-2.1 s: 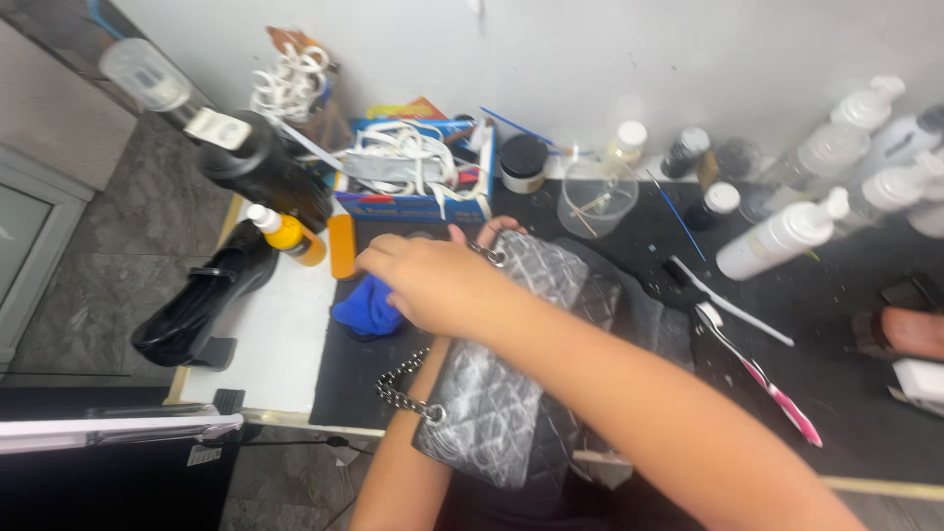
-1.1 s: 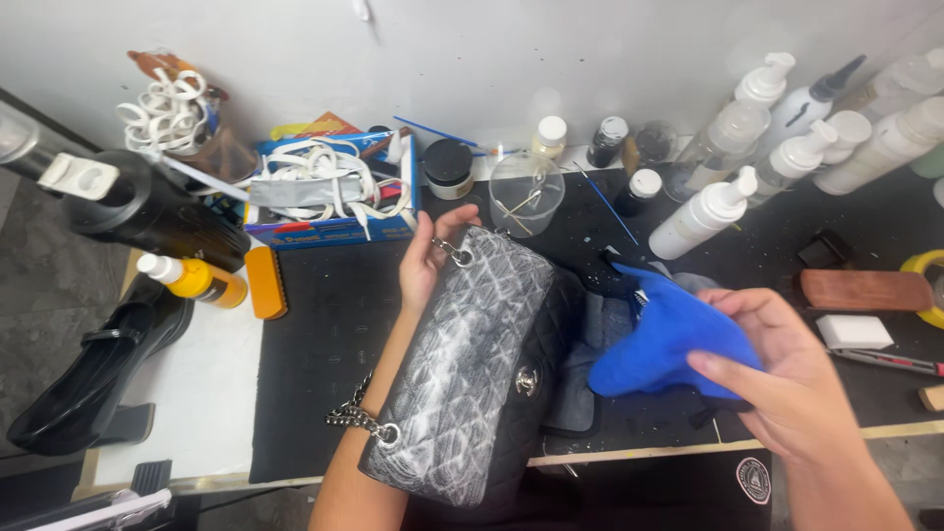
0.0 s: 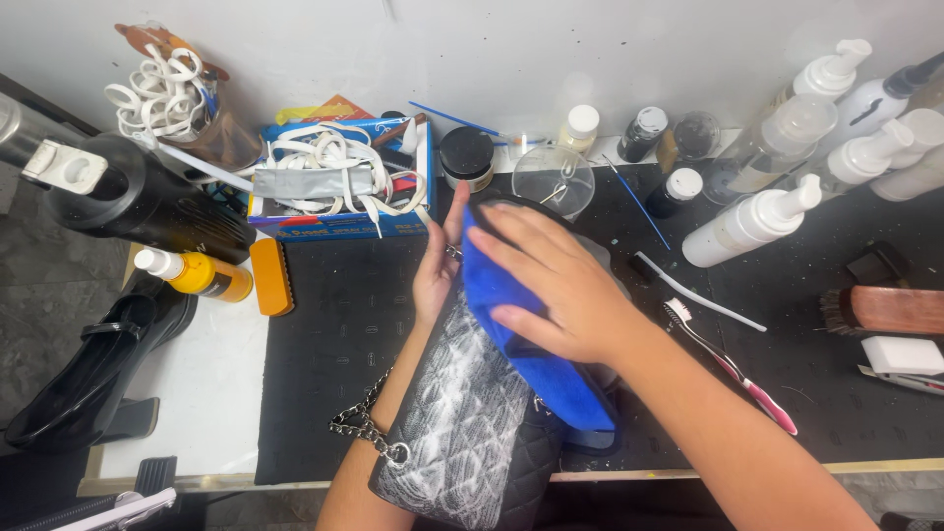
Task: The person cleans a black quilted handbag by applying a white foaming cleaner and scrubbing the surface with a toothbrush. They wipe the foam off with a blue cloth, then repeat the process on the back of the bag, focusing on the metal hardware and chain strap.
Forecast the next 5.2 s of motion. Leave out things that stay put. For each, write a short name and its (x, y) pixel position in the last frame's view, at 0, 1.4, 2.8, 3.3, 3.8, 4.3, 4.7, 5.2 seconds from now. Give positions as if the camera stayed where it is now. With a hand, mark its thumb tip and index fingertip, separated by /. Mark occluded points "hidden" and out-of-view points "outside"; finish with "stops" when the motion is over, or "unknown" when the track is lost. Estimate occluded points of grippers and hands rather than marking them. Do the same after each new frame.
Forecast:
black quilted handbag with chain strap: (479, 383) (477, 384) (497, 336) (498, 333) (488, 358) (477, 375) (483, 365) (468, 377)
blue and grey microfiber cloth: (531, 324) (595, 351) (483, 392) (470, 419) (483, 438) (503, 432) (510, 453) (514, 399)
left hand: (426, 222)/(467, 184) (416, 226)/(453, 180) stops
right hand: (496, 316)/(475, 237) (648, 301)/(609, 267) (455, 472)/(396, 410) outside/(357, 465) outside/(436, 513) (548, 406)/(591, 372) outside/(460, 523) (487, 375)/(480, 341)

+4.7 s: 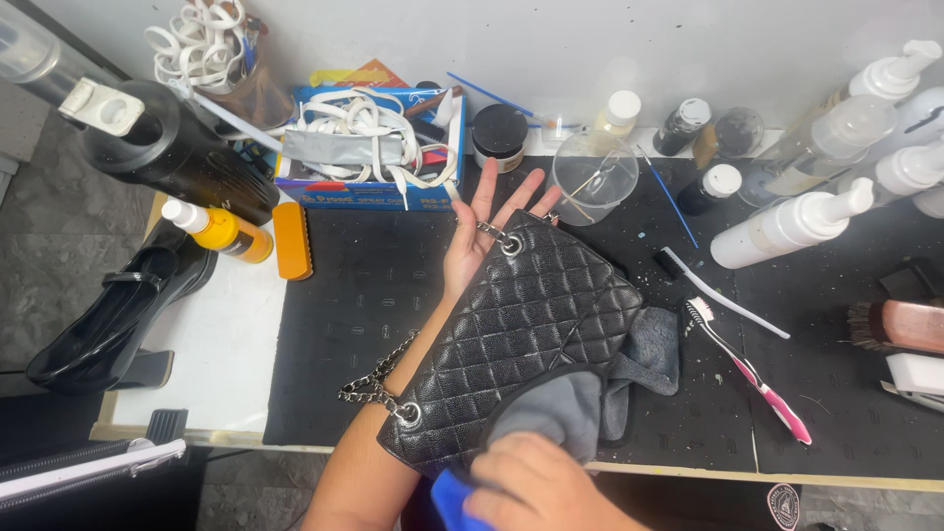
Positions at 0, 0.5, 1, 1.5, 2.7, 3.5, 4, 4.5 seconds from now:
black quilted handbag with chain strap: (506, 347) (489, 357) (487, 350) (495, 363) (513, 357) (507, 354) (503, 355) (500, 349)
blue and grey microfiber cloth: (531, 435) (545, 380) (540, 359) (567, 284) (768, 415) (760, 369) stops
pink and white toothbrush: (749, 372) (749, 372) (749, 372) (749, 372) (749, 372) outside (706, 340) (693, 354)
left hand: (453, 200)/(493, 156) (451, 202)/(491, 158) (450, 201)/(490, 157) (449, 201)/(488, 155) (476, 214)/(515, 197) (464, 211)/(500, 191) (462, 210)/(494, 192) (451, 201)/(481, 189)
right hand: (491, 527)/(472, 499) (513, 356)/(510, 320) (483, 385)/(480, 357) (550, 301)/(556, 270) (749, 342)/(763, 343) (892, 324)/(906, 303) (663, 346)/(679, 330) (761, 236)/(836, 222)

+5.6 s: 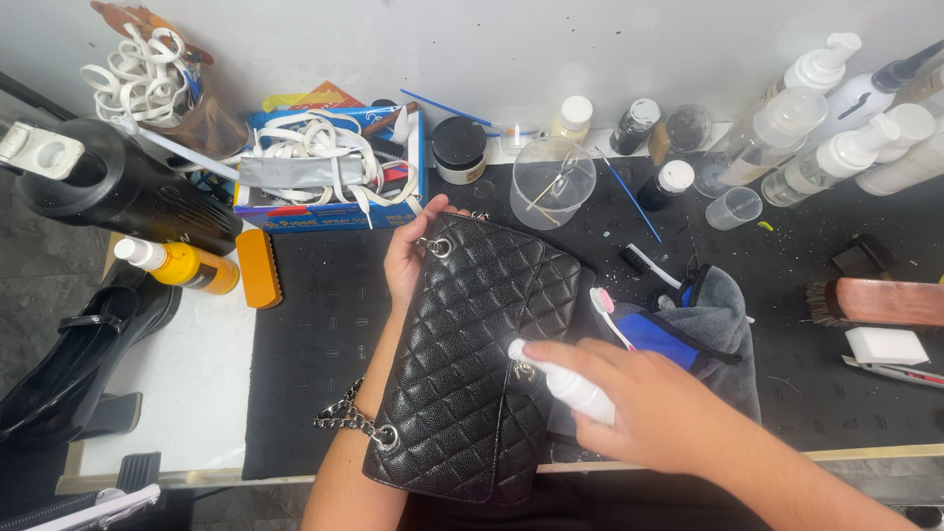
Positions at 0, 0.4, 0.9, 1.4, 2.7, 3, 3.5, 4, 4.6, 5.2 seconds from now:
pink and white toothbrush: (619, 333) (619, 333) (619, 333) (647, 341) (595, 371) (589, 367) (605, 393) (583, 403) (588, 381) (596, 390)
white foam pump bottle: (572, 386) (681, 298) (739, 229) (732, 234) stops
right hand: (569, 420)/(524, 349) (651, 342)/(730, 222) (703, 245)/(819, 177) (641, 373)/(656, 364) (608, 381)/(592, 375) (601, 381)/(584, 368) (612, 406)/(601, 387) (593, 417)/(582, 396) (601, 390)/(587, 376) (610, 400)/(596, 392)

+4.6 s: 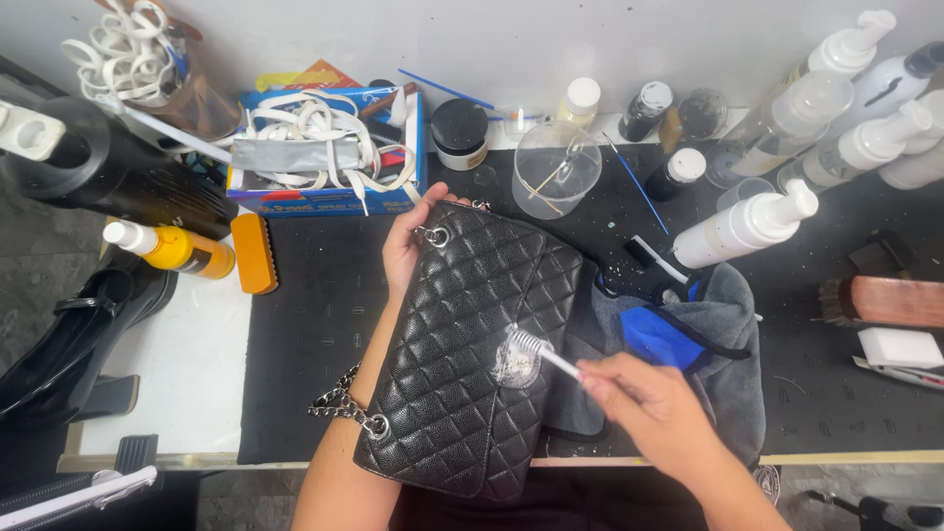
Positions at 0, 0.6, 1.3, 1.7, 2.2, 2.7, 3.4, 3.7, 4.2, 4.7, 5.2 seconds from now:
blue and grey microfiber cloth: (686, 344) (686, 344) (686, 344) (686, 344) (717, 349) (594, 367) (586, 340) (512, 356) (545, 347) (561, 400) (550, 418)
pink and white toothbrush: (584, 378) (593, 386) (589, 394) (675, 273) (623, 243) stops
left hand: (421, 206)/(444, 188) (422, 207)/(446, 187) (423, 203)/(447, 184) (428, 199)/(449, 181) (427, 203)/(448, 184) (425, 207)/(447, 186) (423, 205)/(445, 186) (425, 202)/(446, 184) (430, 199)/(450, 180) (435, 200)/(454, 182) (440, 200)/(458, 184)
right hand: (598, 386)/(585, 371) (607, 397)/(594, 389) (607, 404)/(593, 391) (689, 313)/(696, 280) (688, 370)/(710, 325) (610, 394)/(619, 358) (595, 351)/(590, 334) (519, 394)/(516, 365) (564, 353)/(568, 331) (536, 409)/(548, 390) (531, 442)/(523, 409)

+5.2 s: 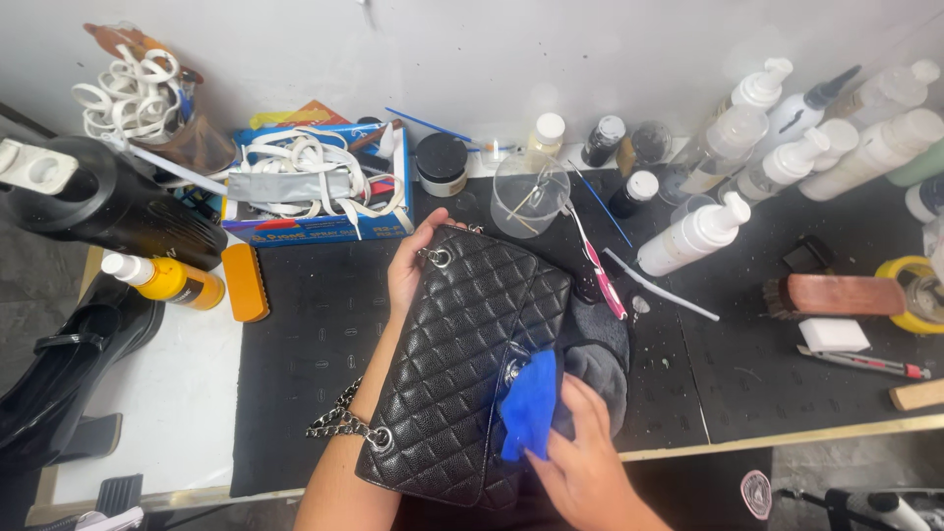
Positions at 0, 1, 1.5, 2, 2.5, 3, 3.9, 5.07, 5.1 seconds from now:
blue and grey microfiber cloth: (549, 398) (563, 376) (551, 354) (538, 358) (539, 355) (541, 355) (601, 350) (517, 368) (517, 369)
right hand: (525, 446)/(516, 416) (566, 402)/(577, 384) (532, 375)/(543, 355) (516, 391)/(525, 366) (542, 382)/(550, 363) (502, 391)/(507, 367) (606, 383)/(643, 343) (509, 376)/(537, 392) (510, 373)/(537, 394)

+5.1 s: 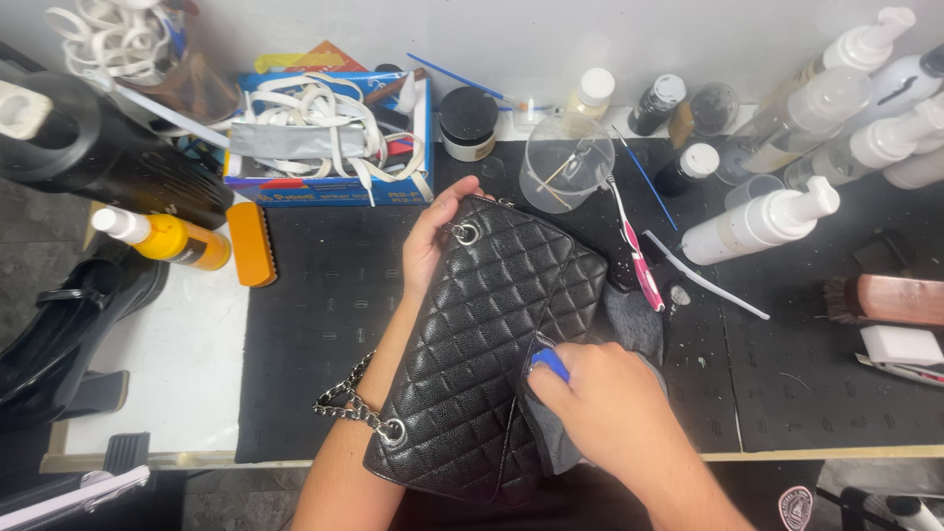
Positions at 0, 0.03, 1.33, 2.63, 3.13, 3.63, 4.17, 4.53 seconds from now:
black quilted handbag with chain strap: (484, 350) (485, 350) (489, 353) (559, 394) (602, 421) (668, 435) (572, 355) (554, 372)
blue and grey microfiber cloth: (558, 386) (557, 388) (616, 359) outside stops
left hand: (448, 200)/(475, 182) (449, 200)/(476, 182) (449, 202)/(474, 182) (461, 235)/(474, 205) (513, 300)/(508, 255) (470, 294)/(443, 297) (389, 336)/(414, 244) (374, 353)/(427, 312)
right hand: (534, 368)/(562, 387) (535, 366)/(562, 389) (542, 415)/(535, 389) (608, 478)/(664, 476) outside/(730, 515) (797, 388)/(699, 347) (710, 346)/(660, 295) (669, 322)/(615, 309)

